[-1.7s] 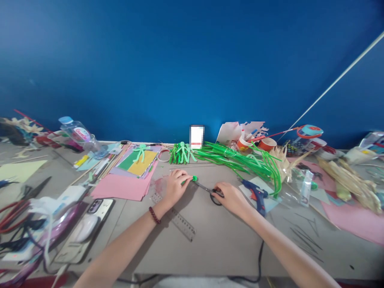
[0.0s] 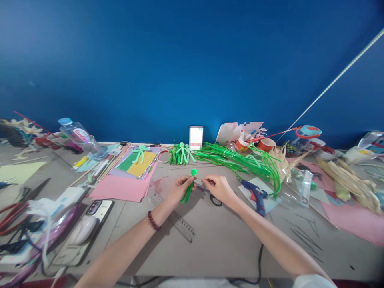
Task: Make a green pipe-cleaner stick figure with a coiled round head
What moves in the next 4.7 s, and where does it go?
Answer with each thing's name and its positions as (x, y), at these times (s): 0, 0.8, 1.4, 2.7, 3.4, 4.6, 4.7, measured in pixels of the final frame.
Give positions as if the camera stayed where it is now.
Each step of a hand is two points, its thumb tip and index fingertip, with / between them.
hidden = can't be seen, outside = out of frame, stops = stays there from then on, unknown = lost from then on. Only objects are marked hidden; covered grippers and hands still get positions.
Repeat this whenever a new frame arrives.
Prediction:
green pipe-cleaner stick figure: (191, 185) (191, 186) (190, 188) (191, 189) (187, 176) (204, 185) (204, 185)
left hand: (195, 178)/(197, 180) (196, 179)/(196, 184) (195, 179)/(194, 186) (196, 180)/(197, 184) (190, 177)/(192, 178) (198, 189)/(200, 186) (198, 190)/(200, 188)
right hand: (205, 181)/(203, 185) (203, 183)/(200, 186) (202, 183)/(199, 187) (202, 184)/(199, 187) (214, 178)/(212, 181) (204, 188)/(202, 188) (205, 189)/(202, 189)

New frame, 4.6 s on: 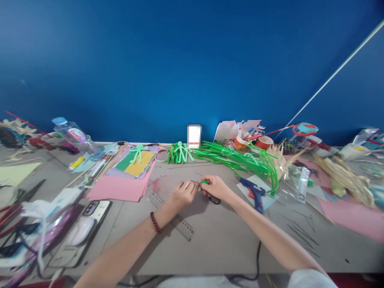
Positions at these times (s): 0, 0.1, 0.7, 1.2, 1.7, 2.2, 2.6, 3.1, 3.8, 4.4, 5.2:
green pipe-cleaner stick figure: (202, 183) (202, 183) (198, 185) (196, 184) (198, 184) (200, 184) (193, 189) (199, 191) (199, 190) (198, 190) (196, 189)
left hand: (196, 188)/(198, 184) (196, 188)/(198, 186) (197, 187)/(198, 193) (197, 186)/(196, 185) (194, 189)/(199, 187) (194, 186)/(196, 189) (197, 185)/(197, 190) (200, 188)/(204, 193) (200, 185)/(203, 190) stops
right hand: (203, 187)/(200, 186) (204, 187)/(200, 187) (201, 188)/(198, 188) (202, 185)/(200, 185) (201, 185)/(200, 187) (201, 186)/(199, 186) (201, 187)/(197, 187) (205, 186)/(201, 184) (200, 182)/(198, 184) stops

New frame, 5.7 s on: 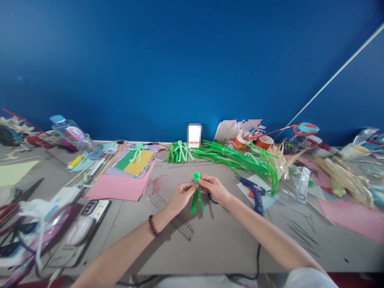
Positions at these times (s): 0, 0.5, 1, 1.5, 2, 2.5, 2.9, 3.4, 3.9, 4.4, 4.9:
green pipe-cleaner stick figure: (197, 190) (197, 192) (198, 191) (203, 189) (203, 191) (202, 191) (199, 189) (196, 186) (194, 184) (193, 186) (187, 186)
left hand: (200, 186)/(199, 194) (201, 186)/(201, 194) (202, 186)/(201, 194) (192, 181)/(193, 173) (193, 184)/(195, 176) (192, 184)/(195, 176) (197, 181)/(199, 181) (195, 180)/(197, 183) (199, 183)/(198, 177) (198, 182)/(199, 180) (195, 180)/(195, 178)
right hand: (198, 182)/(199, 186) (196, 183)/(199, 188) (197, 182)/(195, 183) (198, 181)/(197, 186) (197, 183)/(196, 187) (197, 183)/(196, 188) (198, 182)/(198, 181) (199, 180)/(202, 180) (216, 179)/(214, 181) (218, 178)/(216, 178) (210, 185)/(208, 187)

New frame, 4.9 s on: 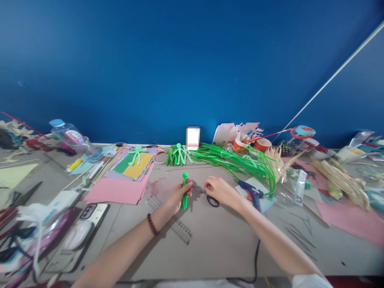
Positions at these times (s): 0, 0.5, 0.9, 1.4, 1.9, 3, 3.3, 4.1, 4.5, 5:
green pipe-cleaner stick figure: (185, 190) (187, 192) (191, 193) (191, 189) (190, 189) (190, 188) (190, 188) (185, 185) (183, 184) (178, 184)
left hand: (193, 183)/(193, 182) (194, 184)/(196, 183) (197, 188)/(198, 185) (196, 185)/(196, 182) (193, 183)/(191, 184) (192, 182)/(191, 184) (192, 182)/(191, 184) (188, 178)/(187, 182) (185, 176)/(185, 181) (179, 176)/(179, 181)
right hand: (208, 189)/(206, 190) (203, 185)/(201, 187) (201, 185)/(199, 187) (202, 183)/(200, 184) (203, 183)/(199, 185) (203, 184)/(199, 186) (202, 184)/(199, 186) (209, 182)/(208, 178) (213, 199)/(213, 197) (216, 202)/(217, 203)

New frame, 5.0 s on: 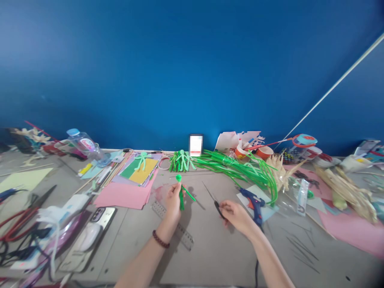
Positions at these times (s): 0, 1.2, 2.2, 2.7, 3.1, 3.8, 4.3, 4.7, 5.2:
green pipe-cleaner stick figure: (181, 190) (189, 196) (190, 199) (191, 200) stops
black-handled scissors: (215, 202) (204, 209) stops
left hand: (182, 183)/(182, 187) (191, 190)/(190, 195) stops
right hand: (218, 209)/(219, 210) (200, 210)/(202, 217) (198, 215)/(202, 218) (200, 213)/(203, 218) (199, 213)/(204, 223) (200, 212)/(204, 223) stops

